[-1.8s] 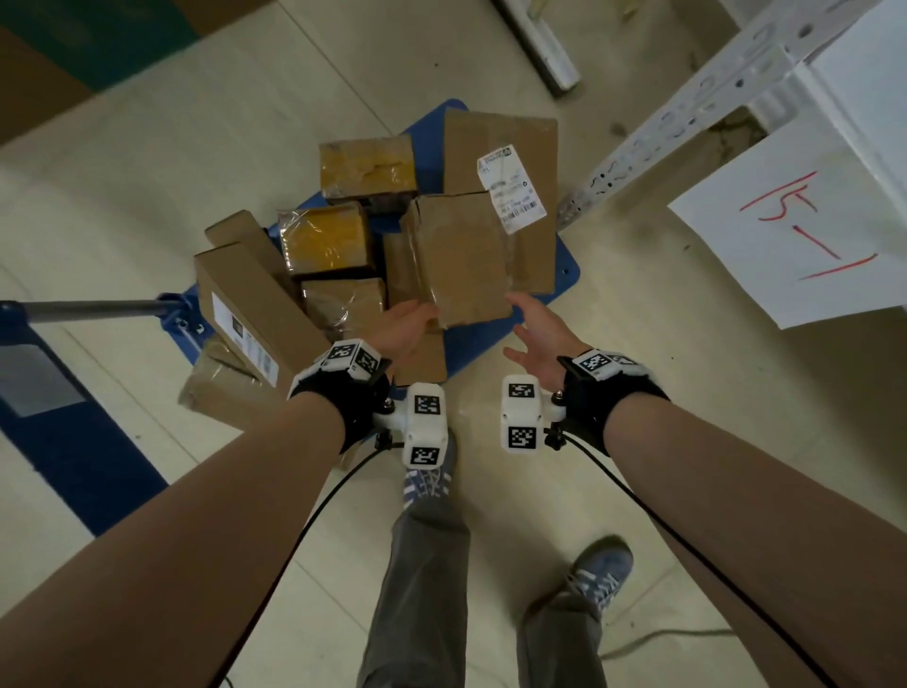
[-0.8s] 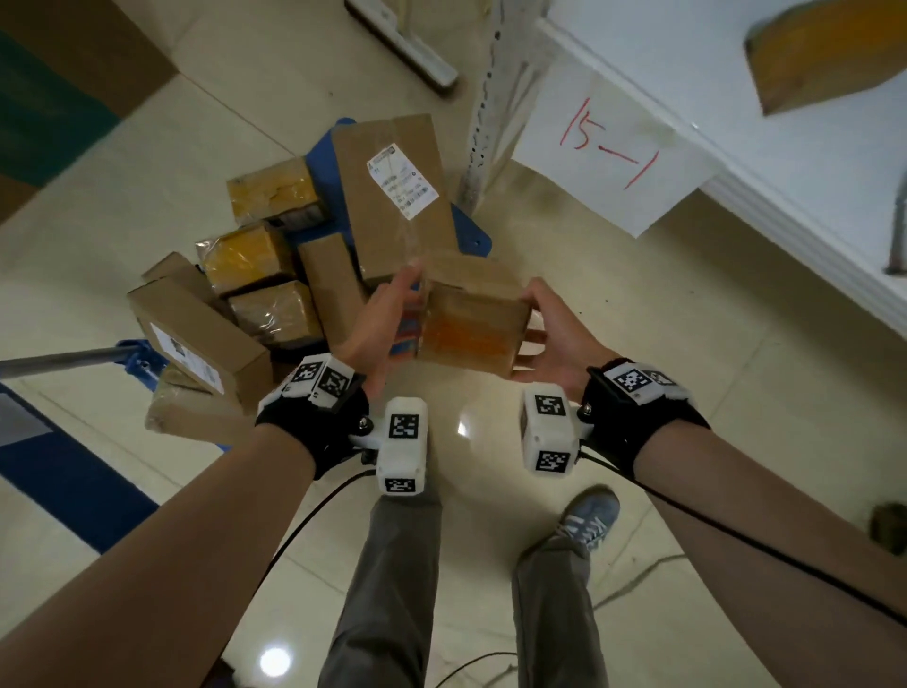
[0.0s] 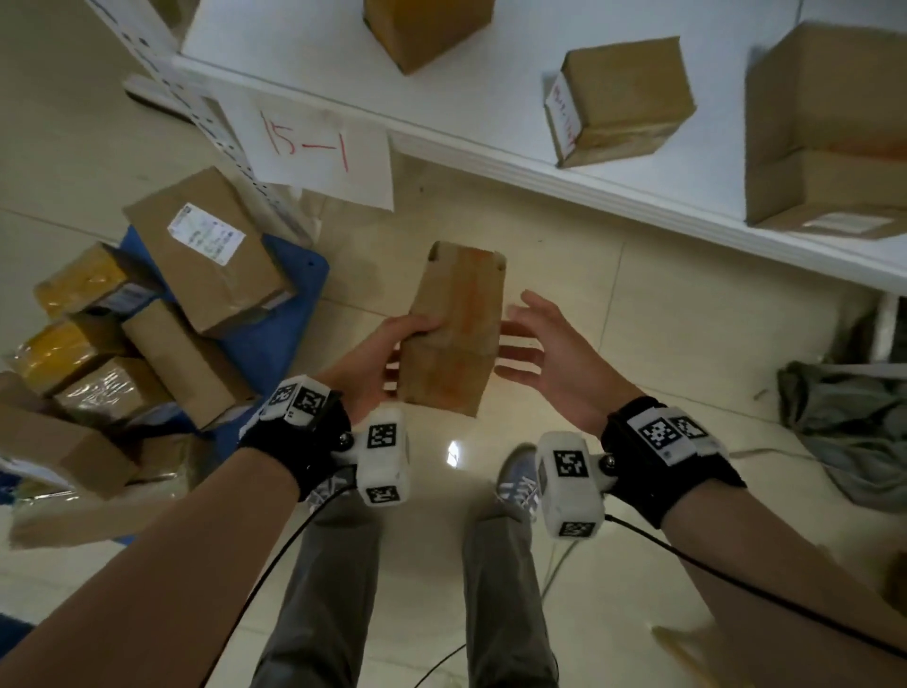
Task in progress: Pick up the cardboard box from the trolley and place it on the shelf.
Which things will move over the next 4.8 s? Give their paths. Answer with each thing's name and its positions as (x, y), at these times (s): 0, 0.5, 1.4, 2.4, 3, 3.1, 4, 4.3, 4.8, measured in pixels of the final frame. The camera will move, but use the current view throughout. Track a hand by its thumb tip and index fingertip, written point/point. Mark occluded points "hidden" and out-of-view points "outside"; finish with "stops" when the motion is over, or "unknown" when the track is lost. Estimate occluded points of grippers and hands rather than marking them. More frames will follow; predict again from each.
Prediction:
cardboard box with orange tape patch: (453, 328) (515, 314) (868, 72) hidden hidden hidden hidden hidden hidden
left hand: (444, 319)/(440, 327) (460, 309)/(501, 325) outside/(759, 68) unknown
right hand: (505, 314)/(524, 294) (576, 309)/(547, 317) outside unknown

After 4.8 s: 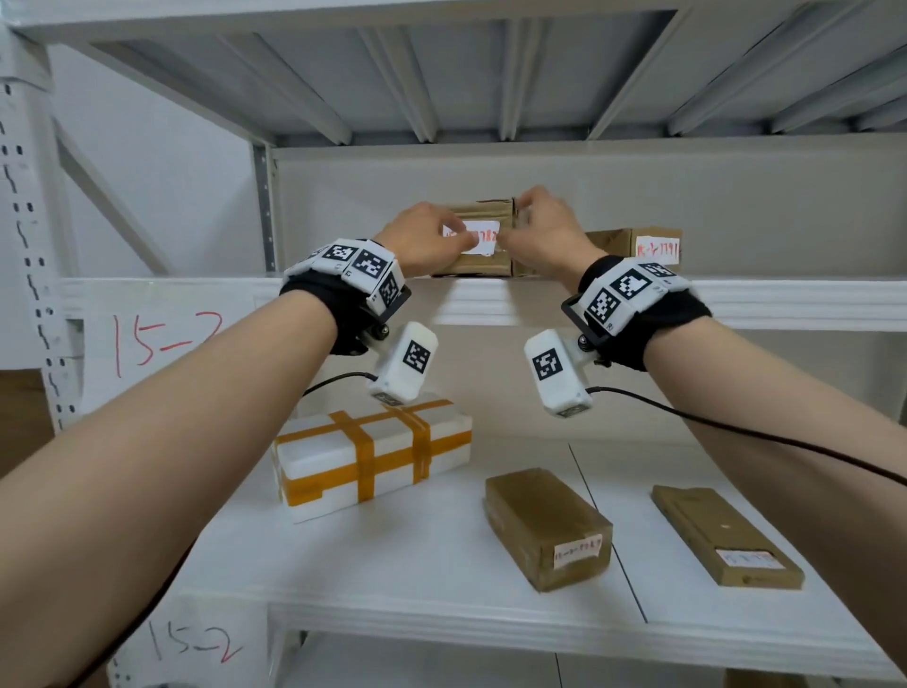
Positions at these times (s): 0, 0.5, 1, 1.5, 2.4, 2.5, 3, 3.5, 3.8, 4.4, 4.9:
left hand: (473, 232)/(464, 231) (309, 284)/(302, 299) (54, 584)/(14, 626) outside outside outside outside outside outside outside outside
right hand: (499, 233)/(515, 206) (321, 269)/(322, 276) (65, 549)/(67, 563) outside outside outside outside outside outside outside outside

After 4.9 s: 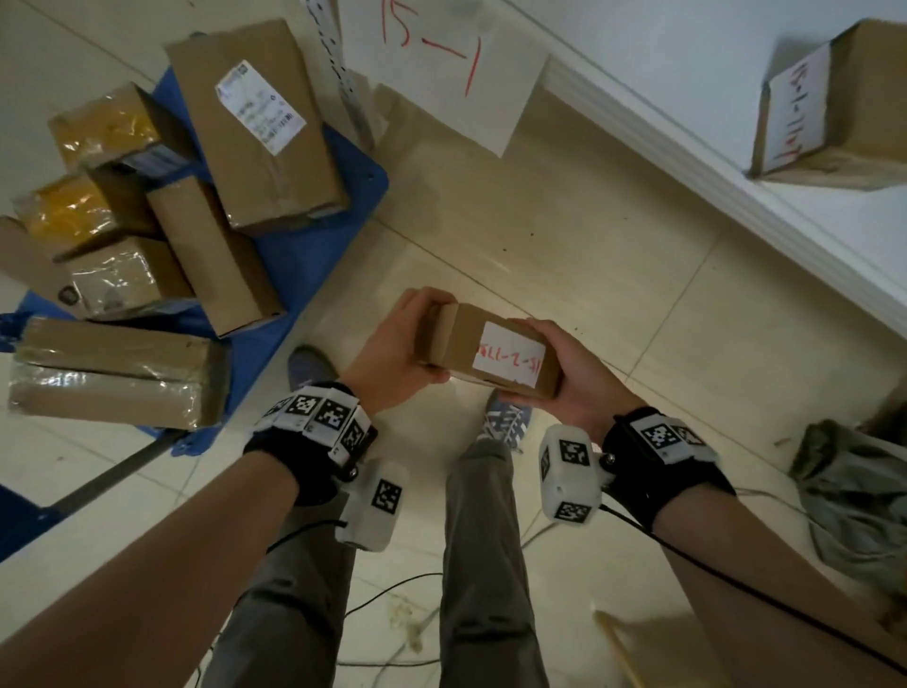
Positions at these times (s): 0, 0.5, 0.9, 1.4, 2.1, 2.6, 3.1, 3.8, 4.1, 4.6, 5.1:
flat cardboard mailer box with white labels: (492, 350) (498, 395) (529, 364) (582, 382) outside hidden hidden hidden hidden hidden hidden
left hand: (452, 377)/(454, 308) (485, 358)/(549, 336) (513, 353)/(520, 301) (591, 340)/(609, 353) unknown
right hand: (520, 323)/(503, 330) (529, 346)/(502, 392) (582, 356)/(529, 377) (646, 411)/(600, 400) unknown

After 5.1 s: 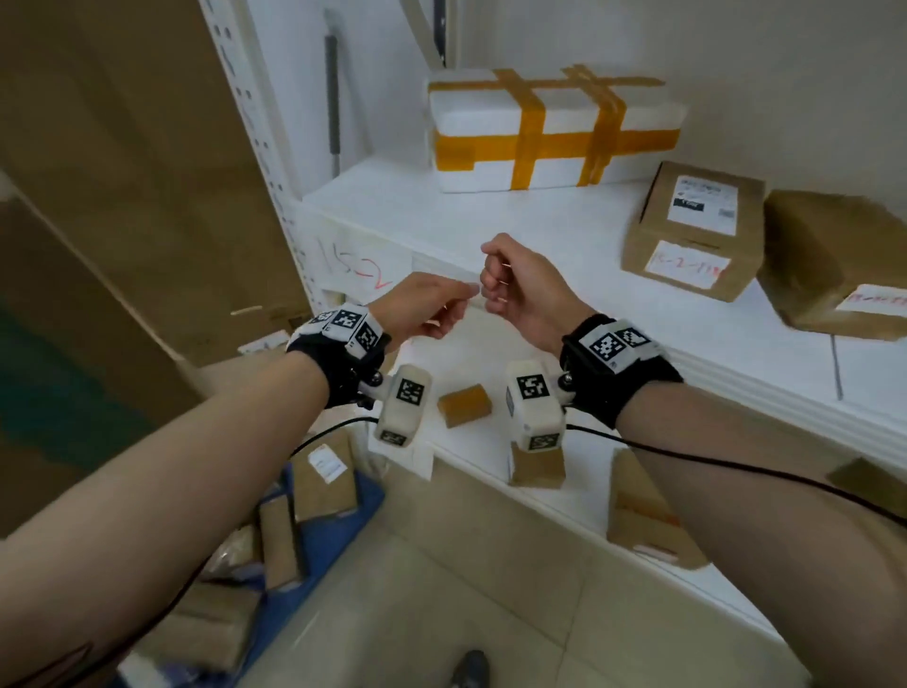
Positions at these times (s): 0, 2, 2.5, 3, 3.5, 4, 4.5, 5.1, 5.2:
long Sanrio cardboard box: (198, 624) hidden (205, 621) (215, 648) (292, 646) (361, 649) (402, 647) (425, 655) (426, 655)
right hand: (483, 250)/(500, 272) (245, 594)/(251, 605) (229, 615)/(229, 633) (244, 620)/(239, 631) (320, 620)/(327, 644) (396, 640)/(402, 658) (438, 680)/outside outside outside

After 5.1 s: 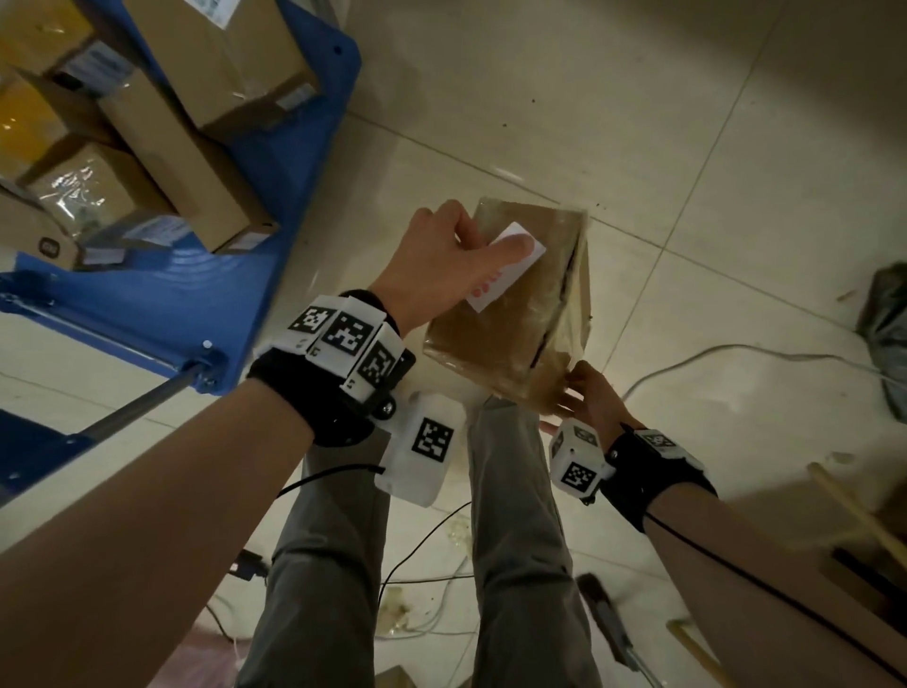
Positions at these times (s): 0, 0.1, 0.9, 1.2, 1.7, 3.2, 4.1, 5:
long Sanrio cardboard box: (513, 301) (517, 301) (798, 119) hidden hidden hidden hidden hidden
left hand: (528, 232)/(480, 245) (541, 238)/(484, 245) outside unknown
right hand: (564, 371)/(555, 379) (560, 372)/(550, 373) (742, 261)/(696, 277) outside unknown

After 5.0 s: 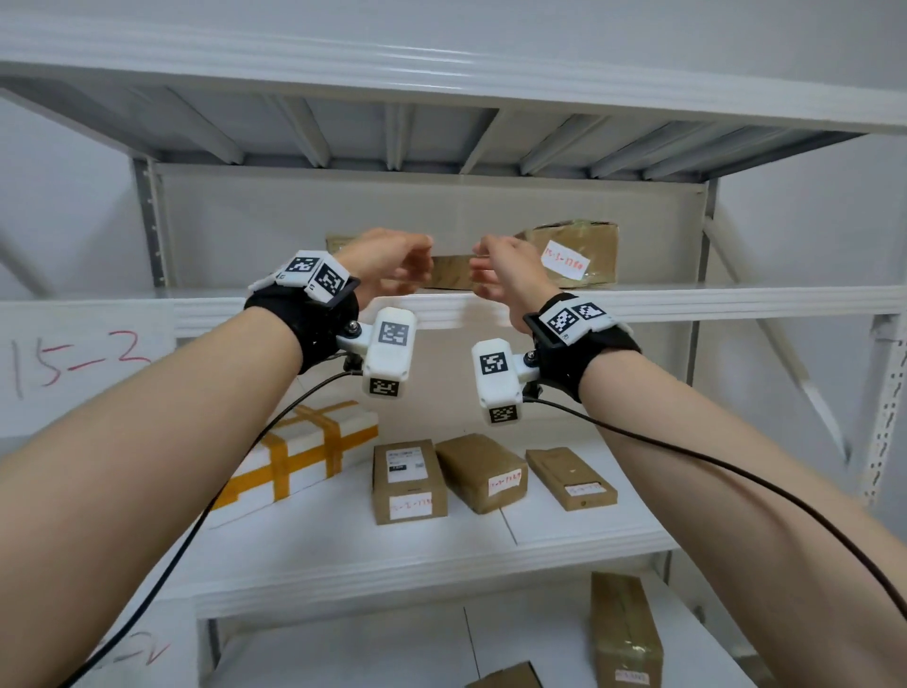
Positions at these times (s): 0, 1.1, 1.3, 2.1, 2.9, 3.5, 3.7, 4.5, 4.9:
left hand: (431, 243)/(433, 255) outside outside outside outside outside outside outside outside
right hand: (482, 249)/(477, 247) outside outside outside outside outside outside outside outside

